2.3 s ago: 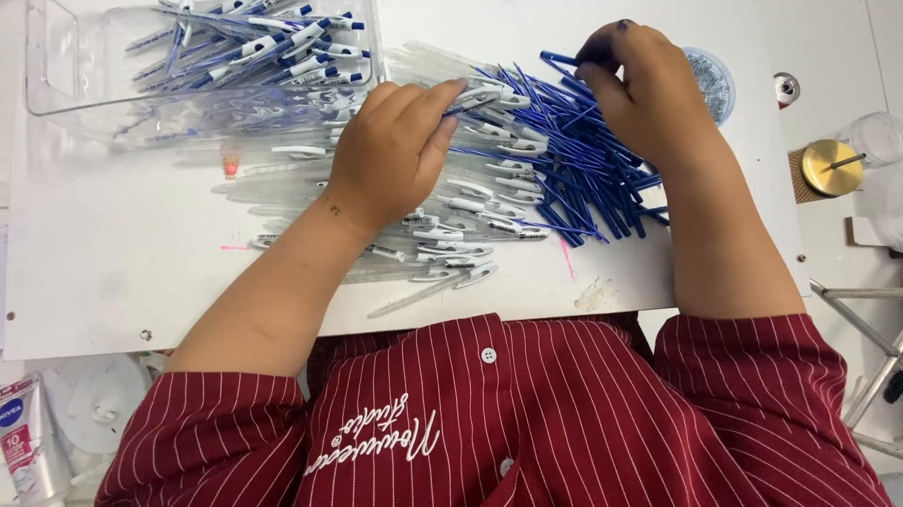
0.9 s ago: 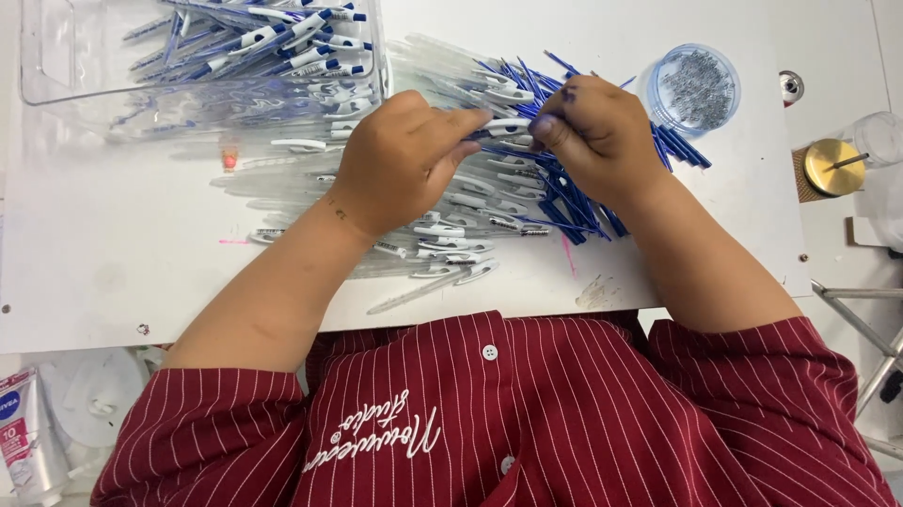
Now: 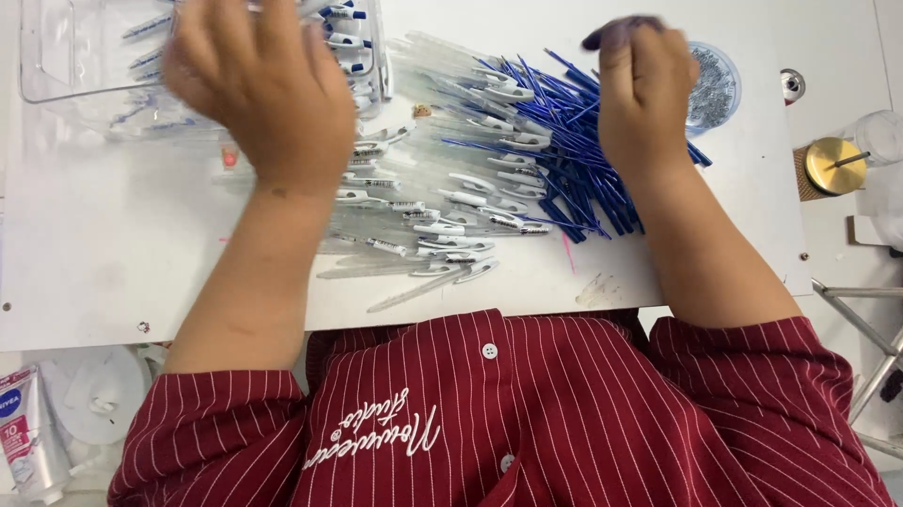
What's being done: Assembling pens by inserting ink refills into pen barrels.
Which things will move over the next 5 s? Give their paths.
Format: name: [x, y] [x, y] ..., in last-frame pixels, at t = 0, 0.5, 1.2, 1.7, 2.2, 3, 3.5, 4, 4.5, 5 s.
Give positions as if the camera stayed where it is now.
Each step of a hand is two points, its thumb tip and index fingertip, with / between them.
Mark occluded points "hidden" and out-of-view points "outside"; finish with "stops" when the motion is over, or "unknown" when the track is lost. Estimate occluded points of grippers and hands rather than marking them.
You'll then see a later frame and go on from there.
clear pen barrel with white clip: hidden hidden hidden [482, 145] [488, 140] [488, 141] [487, 140] [487, 139] [488, 140] [495, 119]
left hand: [300, 28]/outside [455, 160]/[467, 130] [442, 148]/[459, 138] [450, 160]/[454, 139] [443, 145]/[458, 137] [448, 152]/[460, 140] [448, 149]/[461, 141] [448, 147]/[462, 138] [450, 148]/[464, 140] [451, 137]/[466, 125]
right hand: [615, 28]/[585, 64] [642, 2]/[625, 28] [677, 80]/[681, 69] [683, 70]/[696, 59] [678, 59]/[683, 63] [697, 82]/[686, 79] [685, 90]/[688, 84] [707, 56]/[707, 51] [672, 97]/[681, 95] [610, 68]/[606, 58]

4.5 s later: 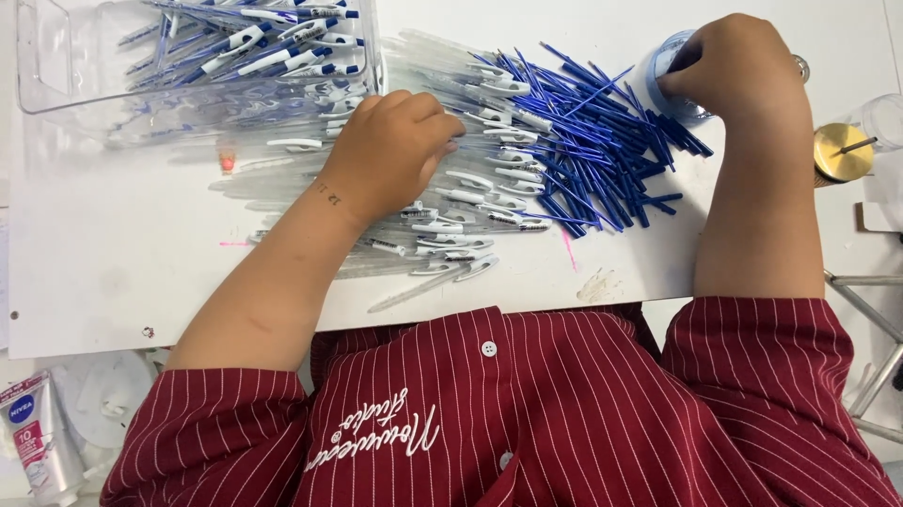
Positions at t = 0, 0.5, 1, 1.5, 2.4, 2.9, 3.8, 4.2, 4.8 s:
clear pen barrel with white clip: [483, 137] [489, 115] [492, 114] [488, 101] [487, 95] [481, 78] [485, 92] [487, 103] [483, 94]
thin blue ink refill: hidden hidden hidden hidden [589, 59] [507, 65] [479, 95] [480, 106] [476, 97]
short dark blue pen plunger: hidden hidden hidden hidden hidden hidden [568, 50] [552, 91] [555, 73]
left hand: [445, 146]/[458, 137] [444, 135]/[460, 121] [444, 136]/[464, 120] [434, 128]/[455, 114] [437, 122]/[454, 106] [437, 113]/[447, 103] [442, 122]/[454, 106] [446, 125]/[460, 109] [443, 117]/[453, 99]
right hand: [670, 87]/[680, 84] [604, 59]/[600, 50] [550, 104]/[547, 94] [571, 133]/[588, 117] [636, 28]/[639, 49] [660, 13]/outside [590, 60]/[585, 46] [557, 86]/[561, 79] [580, 70]/[574, 62]

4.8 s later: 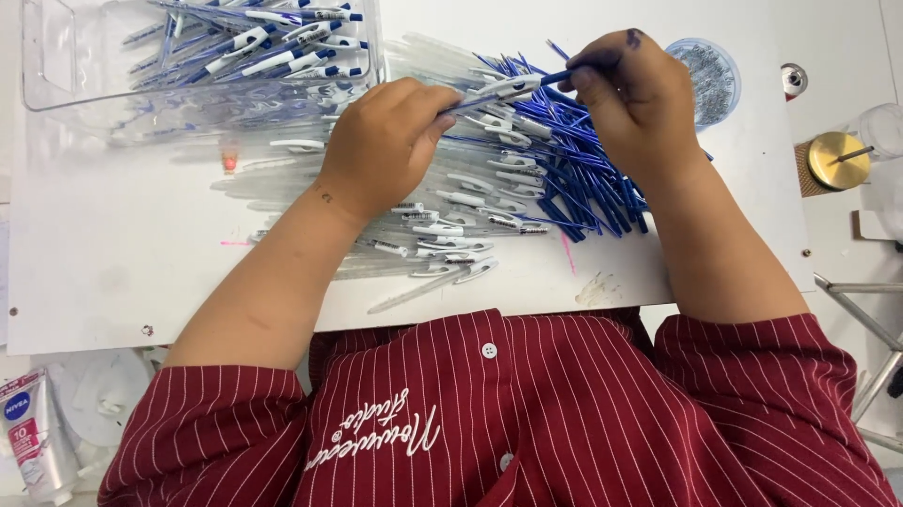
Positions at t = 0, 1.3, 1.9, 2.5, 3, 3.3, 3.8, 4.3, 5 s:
clear pen barrel with white clip: hidden hidden hidden [484, 123] [486, 106] [485, 107] [486, 107] [476, 97] [480, 100]
left hand: [447, 118]/[457, 100] [425, 137]/[469, 111] [438, 137]/[436, 133] [445, 137]/[452, 126] [443, 131]/[467, 109] [436, 130]/[467, 111] [435, 133]/[466, 116] [455, 126]/[457, 101] [453, 127]/[459, 104]
right hand: [583, 73]/[577, 65] [653, 8]/outside [687, 55]/[690, 45] [709, 42]/[717, 49] [579, 71]/[579, 61] [572, 81]/[571, 71] [541, 106]/[539, 91] [549, 109]/[561, 113] [639, 21]/outside

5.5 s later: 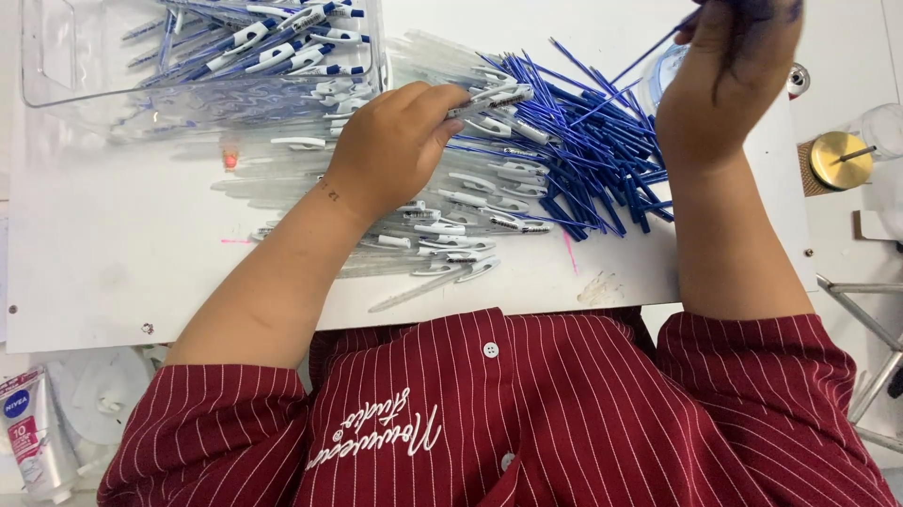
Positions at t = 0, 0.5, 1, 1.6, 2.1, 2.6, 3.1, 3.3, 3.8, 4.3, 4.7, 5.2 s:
clear pen barrel with white clip: [485, 101] [486, 102] [486, 103] [487, 103] [489, 110] [488, 111] [471, 83] [477, 92] [475, 93] [482, 110] [485, 102] [488, 113]
thin blue ink refill: [653, 49] [596, 57] [594, 38] [649, 58] [597, 64] [566, 93] [468, 85] [471, 96] [467, 97] [474, 111] [475, 104] [477, 116]
short dark blue pen plunger: hidden hidden hidden hidden hidden hidden hidden hidden [558, 75] [539, 103] [547, 90] [539, 108]
left hand: [454, 124]/[463, 102] [457, 124]/[466, 101] [458, 124]/[466, 100] [458, 124]/[470, 103] [459, 131]/[472, 109] [458, 131]/[468, 114] [447, 115]/[448, 91] [453, 123]/[453, 104] [447, 114]/[454, 98] [450, 126]/[461, 114] [452, 118]/[462, 103] [449, 126]/[465, 122]
right hand: [727, 3]/outside [632, 22]/[615, 19] [593, 49]/[570, 34] [631, 55]/[575, 48] [577, 79]/[522, 59] [549, 105]/[518, 74] [572, 102]/[566, 93] [576, 99]/[576, 90] [572, 79]/[575, 68] [541, 105]/[538, 96] [548, 98]/[547, 73] [541, 109]/[538, 105]

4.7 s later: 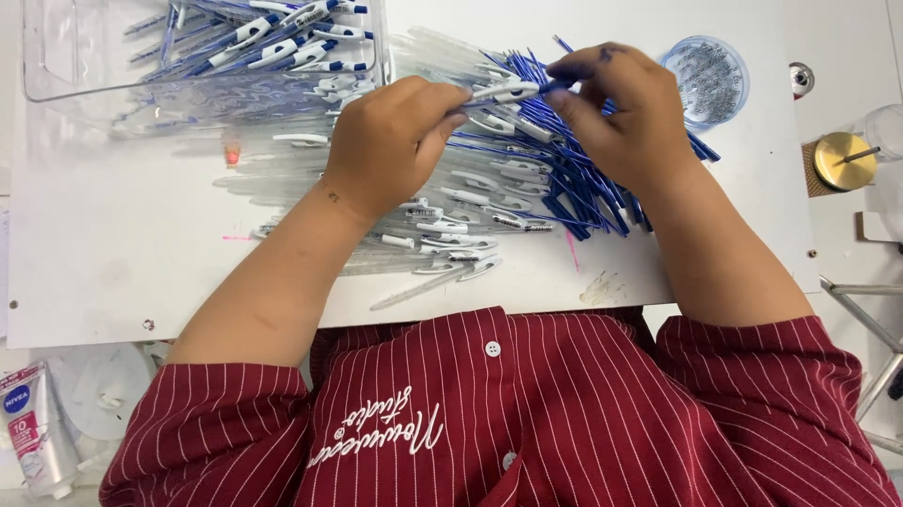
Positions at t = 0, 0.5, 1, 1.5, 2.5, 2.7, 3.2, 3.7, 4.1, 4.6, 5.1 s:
clear pen barrel with white clip: [490, 97] [493, 109] [500, 131] [475, 46] hidden hidden hidden hidden hidden hidden hidden
short dark blue pen plunger: [552, 86] [543, 104] hidden hidden hidden hidden hidden hidden hidden hidden hidden
clear pen barrel with white clip: hidden hidden hidden hidden hidden hidden [501, 101] [483, 103] [512, 88] [525, 58] [519, 55]
left hand: [457, 113]/[466, 98] [453, 122]/[470, 117] [453, 128]/[477, 133] [424, 68]/[436, 63] [447, 157]/[425, 155] [443, 154]/[428, 156] [412, 109]/[447, 103] [444, 102]/[434, 107] [452, 97]/[447, 92] [462, 53]/[457, 62] [456, 59]/[456, 64]
right hand: [553, 94]/[552, 69] [545, 105]/[543, 101] [546, 111]/[574, 143] [625, 26]/[563, 65] [641, 56]/[655, 55] [649, 53]/[662, 46] [685, 62]/[697, 55] [677, 78]/[707, 78] [685, 73]/[696, 76] [726, 21]/[728, 22] [696, 17]/outside

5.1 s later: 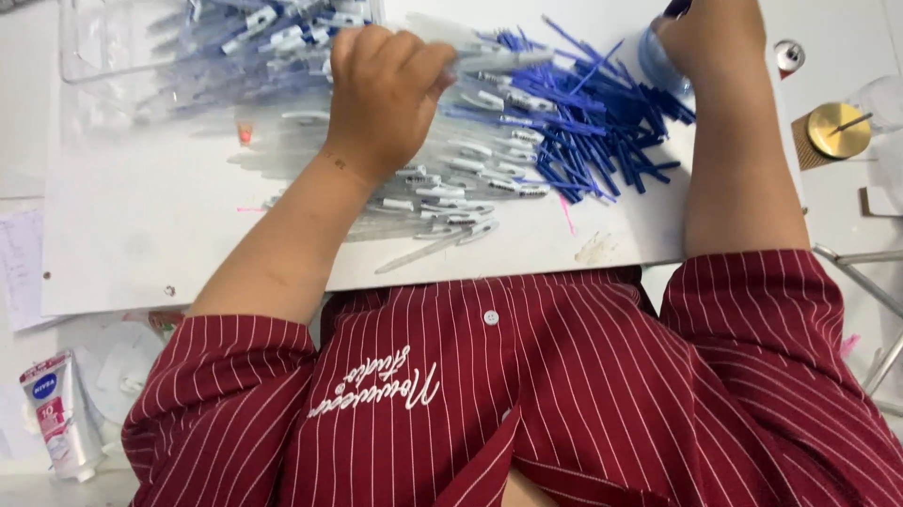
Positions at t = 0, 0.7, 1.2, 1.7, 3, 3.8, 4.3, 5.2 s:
clear pen barrel with white clip: [497, 62] [489, 92] [486, 90] [486, 93] [470, 59] [479, 83] [482, 92] [485, 85]
left hand: [442, 69]/[442, 74] [442, 103]/[442, 101] [439, 103]/[441, 100] [439, 106]/[443, 102] [429, 93]/[430, 88] [436, 105]/[441, 98] [437, 112]/[443, 106] [442, 112]/[451, 94]
right hand: [665, 23]/[686, 6] [627, 41]/[664, 54] [641, 71]/[658, 73] [664, 74]/[671, 82] [667, 56]/[670, 63] [640, 50]/[662, 46] [644, 49]/[663, 70] [610, 30]/[601, 27]

